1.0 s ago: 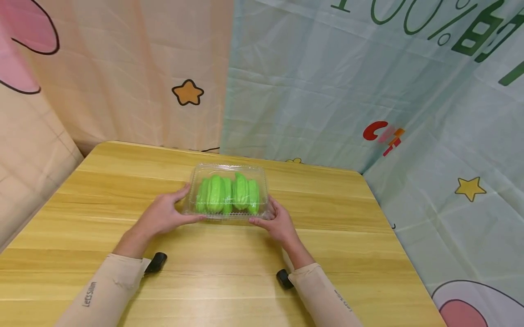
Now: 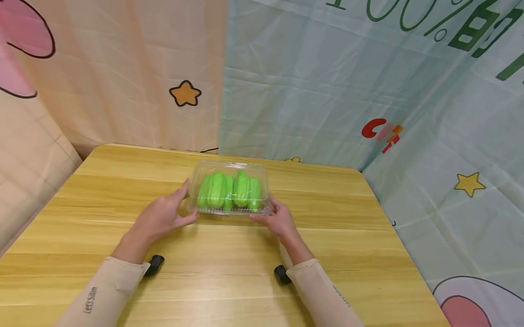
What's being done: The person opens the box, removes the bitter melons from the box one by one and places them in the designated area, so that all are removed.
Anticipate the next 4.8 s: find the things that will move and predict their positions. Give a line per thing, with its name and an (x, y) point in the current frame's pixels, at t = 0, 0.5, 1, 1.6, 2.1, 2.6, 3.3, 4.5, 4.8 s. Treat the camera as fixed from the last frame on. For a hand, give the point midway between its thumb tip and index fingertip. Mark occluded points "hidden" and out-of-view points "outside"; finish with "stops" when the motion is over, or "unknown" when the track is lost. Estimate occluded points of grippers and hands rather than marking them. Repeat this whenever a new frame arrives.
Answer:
left hand: (190, 198) (196, 192) (194, 191) (193, 189) (188, 193) (188, 198) (202, 177) (211, 184) (214, 184)
right hand: (258, 204) (258, 202) (257, 203) (256, 205) (258, 206) (261, 212) (265, 192) (248, 190) (248, 191)

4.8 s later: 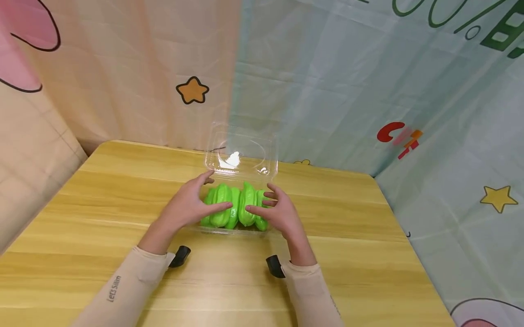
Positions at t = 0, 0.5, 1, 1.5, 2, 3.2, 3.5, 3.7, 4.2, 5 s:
green bitter melon: (221, 205) (221, 205) (221, 205) (221, 205) (210, 205) (221, 196) (230, 196) (239, 192) (268, 184) (294, 188)
left hand: (220, 187) (210, 182) (199, 179) stops
right hand: (255, 195) (248, 196) (243, 195) (229, 192) (216, 198) (219, 196) (228, 194) (236, 190) (265, 183) (293, 186)

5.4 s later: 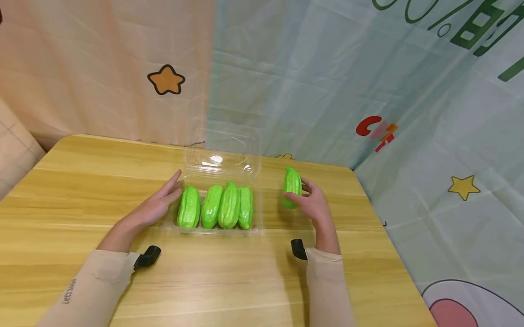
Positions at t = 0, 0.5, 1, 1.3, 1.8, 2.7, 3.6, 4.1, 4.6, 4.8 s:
green bitter melon: (292, 187) (311, 196) (318, 200) stops
right hand: (291, 186) (310, 193) (318, 198) (321, 198) (322, 199) (323, 196) (318, 186) (303, 181) (285, 182) (277, 184)

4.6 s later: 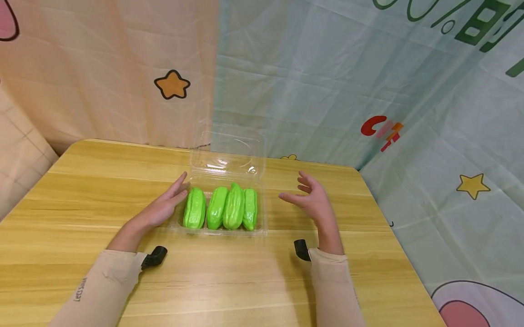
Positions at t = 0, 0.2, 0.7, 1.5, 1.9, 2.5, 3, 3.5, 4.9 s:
green bitter melon: (234, 207) (234, 207) (234, 207) (234, 207) (234, 207) (234, 207) (236, 213) (235, 211) (280, 186)
right hand: (289, 182) (281, 184) (264, 190) (248, 198) (243, 203) (236, 205) (233, 210) (228, 212) (278, 187)

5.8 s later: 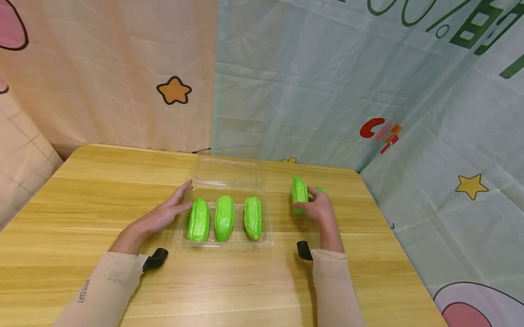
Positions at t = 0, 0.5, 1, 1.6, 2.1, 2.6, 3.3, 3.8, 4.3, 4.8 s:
right hand: (301, 196) (300, 200) (301, 201) (302, 201) (302, 203) (302, 188) (287, 182) (272, 187) (266, 188) (250, 194)

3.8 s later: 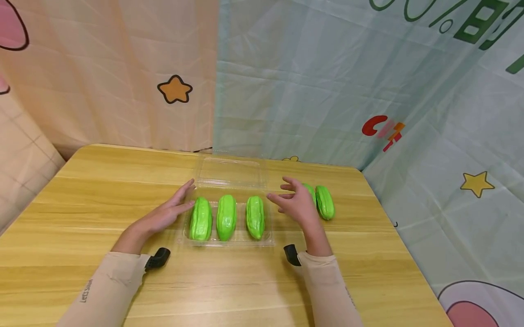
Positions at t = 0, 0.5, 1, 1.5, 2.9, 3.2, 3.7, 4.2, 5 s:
green bitter melon: (227, 217) (227, 217) (227, 217) (227, 217) (227, 217) (227, 217) (224, 217) (224, 216) (232, 208)
right hand: (274, 186) (268, 187) (252, 193) (238, 202) (225, 216) (224, 217) (217, 227) (221, 216) (230, 209)

